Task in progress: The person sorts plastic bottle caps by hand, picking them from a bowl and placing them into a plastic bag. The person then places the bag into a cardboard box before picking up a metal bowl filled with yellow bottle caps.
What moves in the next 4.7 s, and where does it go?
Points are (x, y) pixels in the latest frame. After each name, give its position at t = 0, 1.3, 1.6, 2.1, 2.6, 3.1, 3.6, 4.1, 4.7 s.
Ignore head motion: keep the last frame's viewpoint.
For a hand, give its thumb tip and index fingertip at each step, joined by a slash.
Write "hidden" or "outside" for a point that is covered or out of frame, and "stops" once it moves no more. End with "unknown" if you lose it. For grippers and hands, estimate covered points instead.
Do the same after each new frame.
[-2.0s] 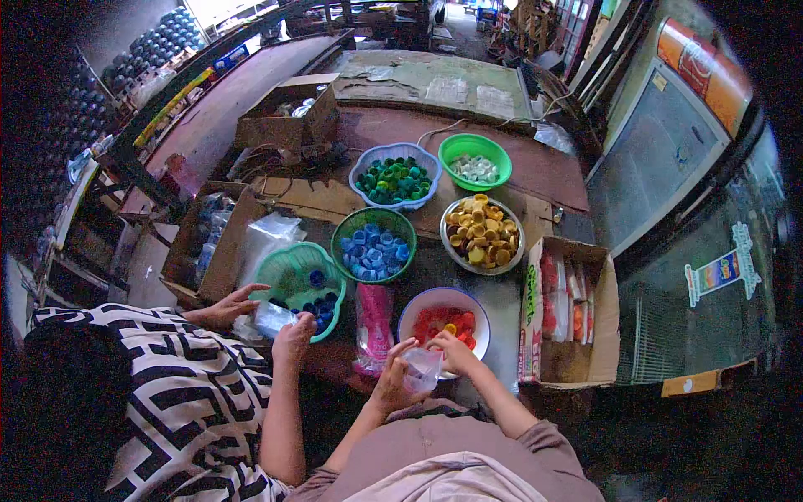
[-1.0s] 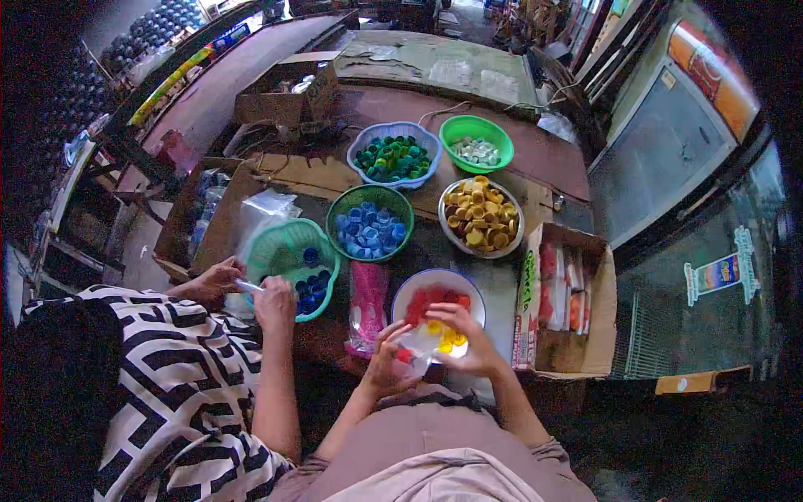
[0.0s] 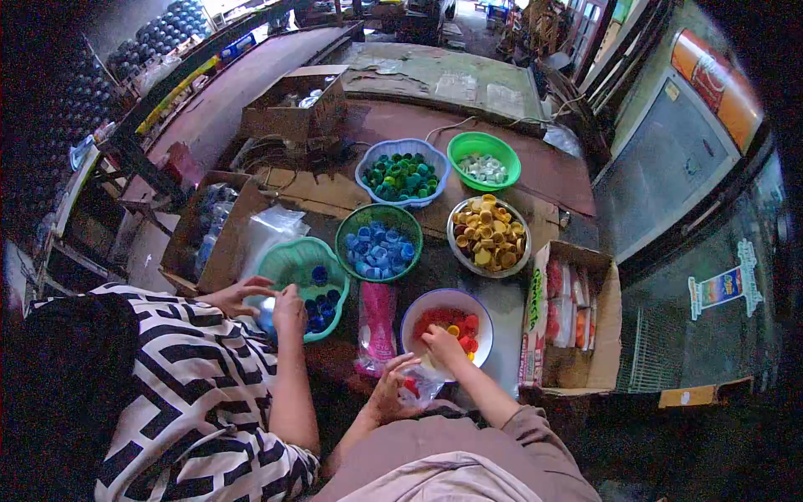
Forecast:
clear plastic bag: (422, 383) (421, 376) (420, 377) (424, 364) (425, 366) (420, 366) (425, 372) (428, 387) (479, 357)
handful of red bottle caps: hidden hidden hidden (466, 313) (458, 327) (450, 342) (440, 359) (429, 387) hidden
left hand: (296, 298)/(292, 292) (425, 391)/(410, 372) (427, 393)/(409, 371) (428, 380)/(412, 361) (428, 388)/(410, 366) (426, 387)/(408, 364) (433, 390)/(420, 365) (437, 400)/(425, 380) (380, 338)/(410, 319)
right hand: (427, 348)/(424, 338) (444, 337)/(444, 324) (444, 324)/(444, 309) (461, 319)/(468, 307) (427, 332)/(430, 320) (424, 332)/(430, 324) (441, 370)/(442, 360) (431, 392)/(429, 377) (526, 373)/(523, 345)

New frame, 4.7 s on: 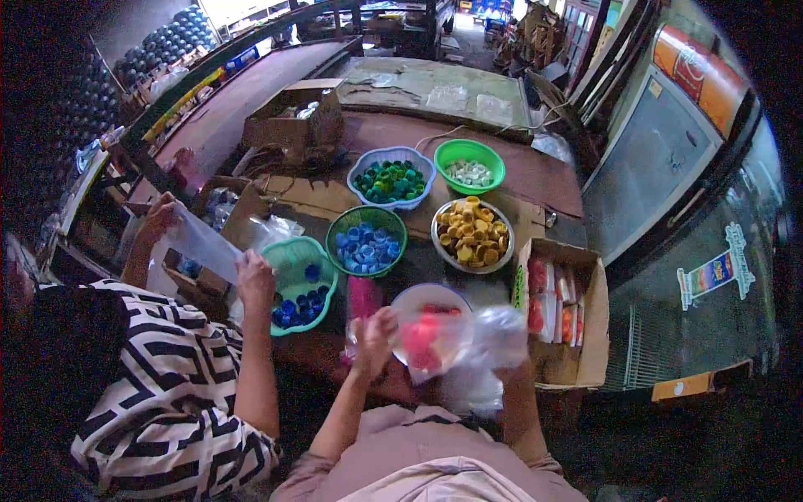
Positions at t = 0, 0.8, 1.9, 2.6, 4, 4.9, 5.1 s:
clear plastic bag: (452, 339) (503, 337) (480, 332) (464, 336) (496, 350) (496, 353) (488, 348)
left hand: (357, 319)/(389, 306) (451, 332)/(461, 320) (435, 346)/(429, 314) (418, 370)/(419, 311) (444, 352)/(449, 333) (436, 342)/(449, 327) (444, 369)/(441, 323)
right hand: (498, 353)/(494, 326) (549, 356)/(548, 327) (523, 352)/(527, 320) (510, 350)/(512, 326) (532, 366)/(539, 340) stops

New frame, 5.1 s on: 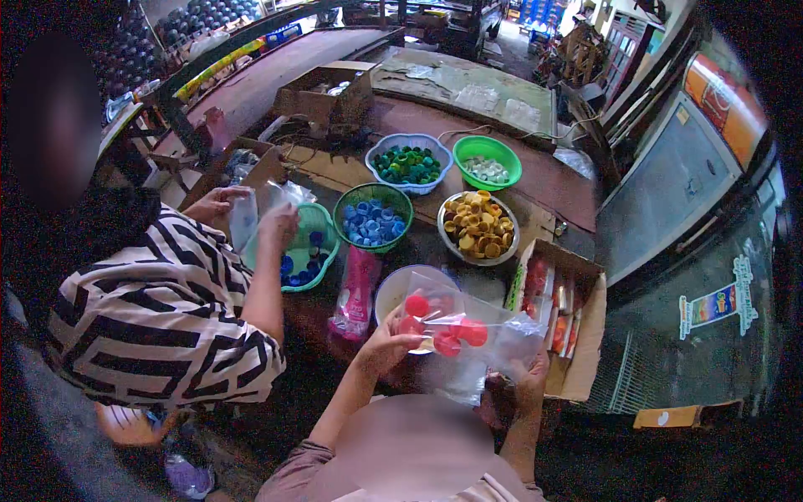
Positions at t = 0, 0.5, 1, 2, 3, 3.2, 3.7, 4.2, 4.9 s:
clear plastic bag: (468, 329) (450, 326) (381, 358) (382, 348) (383, 344) stops
red bottle cap: hidden hidden hidden hidden (445, 289) (415, 318) hidden hidden hidden
left hand: (419, 338)/(425, 294) (400, 337)/(399, 295) (379, 388)/(355, 315) (395, 372)/(368, 315) (394, 370)/(367, 310) (398, 371)/(372, 307) stops
right hand: (509, 358)/(521, 332) (498, 351)/(511, 326) (383, 369)/(381, 344) (432, 322)/(433, 313) (437, 296)/(447, 283) (407, 329)/(417, 311) (443, 316)/(442, 316) (451, 312)/(454, 309) (439, 313)/(439, 311)

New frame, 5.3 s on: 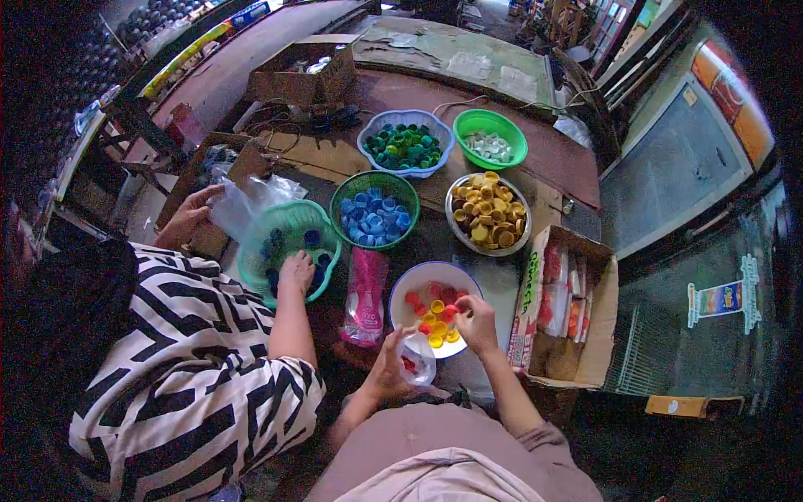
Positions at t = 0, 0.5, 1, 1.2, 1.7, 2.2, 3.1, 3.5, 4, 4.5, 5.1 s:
clear plastic bag: (417, 359) (417, 357) (409, 357) (410, 357) (409, 360) (410, 359) (421, 372) (458, 367) (481, 390) (486, 387) (454, 403)
left hand: (431, 385)/(400, 328) (430, 376)/(402, 325) (427, 383)/(391, 325) (425, 381)/(391, 325) (425, 383)/(391, 328) (425, 385)/(392, 328) (431, 391)/(406, 346) (446, 389)/(450, 362) (447, 394)/(449, 378) (435, 394)/(433, 383) (426, 405)/(428, 386)
right hand: (456, 314)/(458, 307) (454, 320)/(458, 307) (453, 303)/(457, 287) (469, 290)/(468, 284) (443, 307)/(443, 302) (437, 316)/(440, 312) (427, 376)/(420, 362) (488, 361)/(488, 336) (513, 395)/(514, 356) (539, 353)/(543, 337) (484, 410)/(488, 402)

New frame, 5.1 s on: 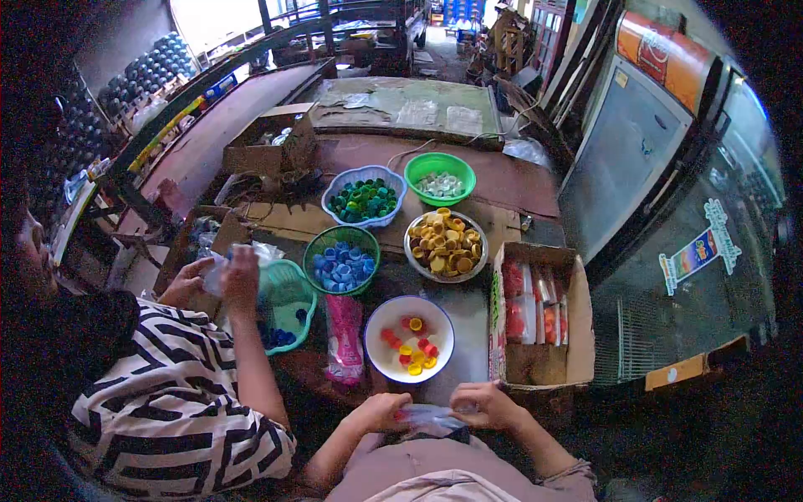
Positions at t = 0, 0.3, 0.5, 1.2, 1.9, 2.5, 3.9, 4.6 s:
clear plastic bag: (429, 417) (433, 415) (433, 403) (453, 367) (445, 363) (450, 335) (416, 337) (447, 344)
left hand: (407, 424)/(406, 407) (391, 425)/(391, 408) (390, 414)/(390, 399) (402, 376)/(402, 356) (392, 372)/(393, 352) (397, 339)/(394, 320) (374, 352)/(367, 331) (412, 380)/(417, 353)
right hand: (454, 416)/(456, 408) (522, 372)/(530, 369) (502, 372)/(507, 354) (500, 364)/(509, 354) (496, 348)/(502, 342) (508, 328)/(512, 318) (456, 341)/(464, 324) (514, 314)/(529, 293)

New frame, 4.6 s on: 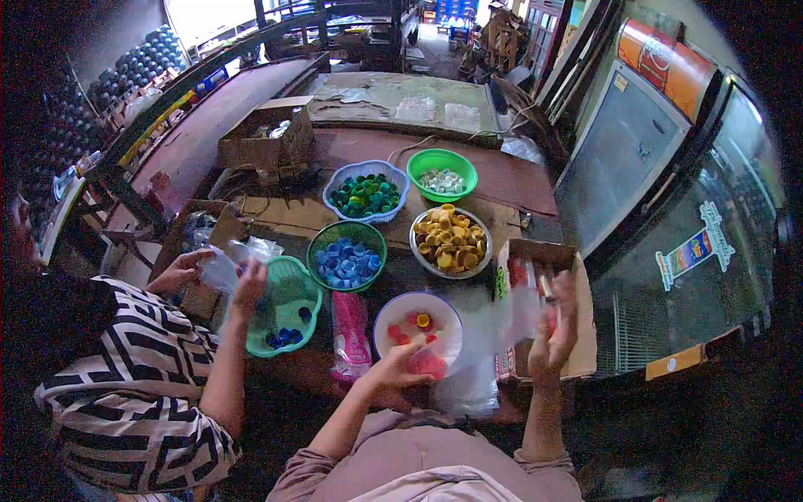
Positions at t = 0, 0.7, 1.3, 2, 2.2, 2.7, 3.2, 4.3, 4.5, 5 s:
clear plastic bag: (470, 339) (439, 282) (394, 331) (363, 359) (360, 361) (360, 359) (355, 349) (358, 355) stops
left hand: (430, 377)/(433, 349) (412, 319)/(424, 319) (349, 326)/(365, 311) (365, 371)/(346, 350) (355, 368)/(338, 350) (346, 369)/(345, 364) (343, 361)/(343, 355) (351, 373)/(350, 366) (346, 372)/(346, 365) (338, 368)/(337, 362)
right hand: (542, 306)/(555, 286) (466, 312)/(458, 309) (418, 354)/(411, 356) (431, 347)/(426, 336) (434, 347)/(429, 337) (430, 339)/(429, 334) (410, 324)/(412, 319) (433, 343)/(432, 337) (433, 343)/(431, 336) (411, 333)/(412, 329)

